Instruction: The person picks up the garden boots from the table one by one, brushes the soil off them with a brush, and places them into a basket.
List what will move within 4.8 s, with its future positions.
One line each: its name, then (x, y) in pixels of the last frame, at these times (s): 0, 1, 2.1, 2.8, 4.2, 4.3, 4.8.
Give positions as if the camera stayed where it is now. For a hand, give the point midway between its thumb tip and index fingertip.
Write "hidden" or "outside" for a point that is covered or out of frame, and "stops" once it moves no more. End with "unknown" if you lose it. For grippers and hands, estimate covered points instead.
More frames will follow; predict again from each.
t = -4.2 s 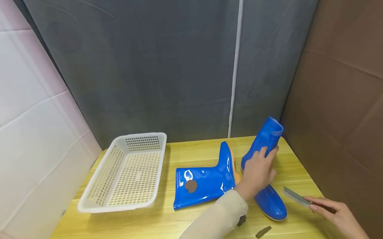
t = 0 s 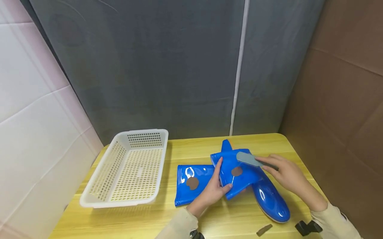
grey scrubbing brush: (251, 161) (248, 166) (247, 177) (244, 163) (247, 176) (247, 174) (244, 160)
right hand: (251, 162) (245, 167) (244, 174) (241, 162) (244, 174) (245, 172) (242, 160)

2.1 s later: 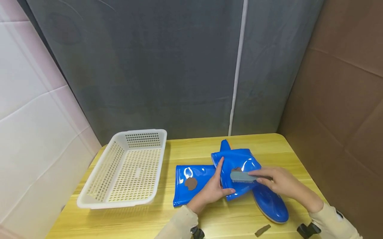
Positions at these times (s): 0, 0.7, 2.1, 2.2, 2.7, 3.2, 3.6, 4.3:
grey scrubbing brush: (246, 177) (243, 163) (246, 176) (246, 175) (242, 160) (242, 166) (243, 172) (247, 180)
right hand: (243, 175) (240, 162) (243, 174) (243, 173) (241, 160) (240, 164) (241, 169) (247, 178)

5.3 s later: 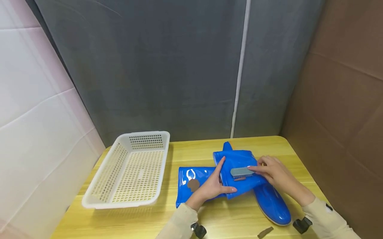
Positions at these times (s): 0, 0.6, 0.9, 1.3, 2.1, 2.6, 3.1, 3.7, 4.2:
blue rubber boot: (250, 180) (249, 177) (250, 178) (250, 179) (249, 178) (249, 175) (256, 171) (263, 171) (265, 173)
grey scrubbing brush: (245, 171) (248, 183) (250, 190) (252, 194) (257, 204) (259, 203) (262, 202) (265, 203) (266, 204)
left hand: (221, 170) (219, 168) (219, 168) (219, 169) (219, 169) (219, 161) (234, 146) (257, 143) (262, 142)
right hand: (243, 170) (247, 180) (248, 185) (251, 190) (254, 200) (257, 200) (260, 200) (264, 200) (266, 202)

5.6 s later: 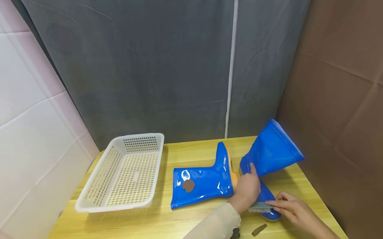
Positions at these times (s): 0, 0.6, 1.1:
blue rubber boot: (263, 165) (259, 143) (249, 137)
left hand: (246, 170) (241, 149) (227, 143)

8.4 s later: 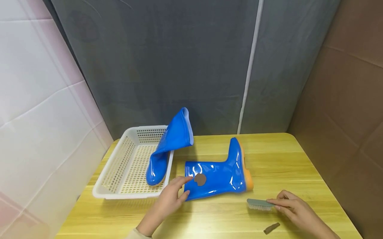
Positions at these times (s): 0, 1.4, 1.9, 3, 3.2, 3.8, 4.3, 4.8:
blue rubber boot: (220, 176) (221, 174) (223, 175) (244, 169) (247, 173) (246, 176) stops
grey scrubbing brush: (263, 204) (262, 205) (263, 205) (268, 207) (268, 207) (266, 205) (265, 200) (256, 178)
left hand: (184, 183) (182, 184) (187, 178) (222, 166) (223, 176) (219, 180) stops
right hand: (262, 203) (260, 203) (261, 203) (266, 204) (267, 204) (266, 203) (264, 199) (254, 179)

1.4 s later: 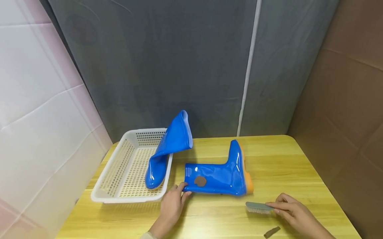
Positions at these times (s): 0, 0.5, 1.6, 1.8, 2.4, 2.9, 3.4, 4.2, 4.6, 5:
blue rubber boot: (220, 177) (222, 177) (244, 171) (246, 176) (246, 178) stops
grey scrubbing brush: (262, 208) (263, 208) (268, 210) (268, 210) (266, 208) (265, 203) (256, 181) (239, 171) (240, 176) (242, 182)
left hand: (181, 187) (186, 180) (222, 168) (222, 178) (219, 183) (218, 185) (217, 184) (217, 181) stops
right hand: (260, 206) (261, 206) (266, 207) (267, 207) (266, 206) (264, 202) (254, 181) (235, 169) (235, 173) (237, 180)

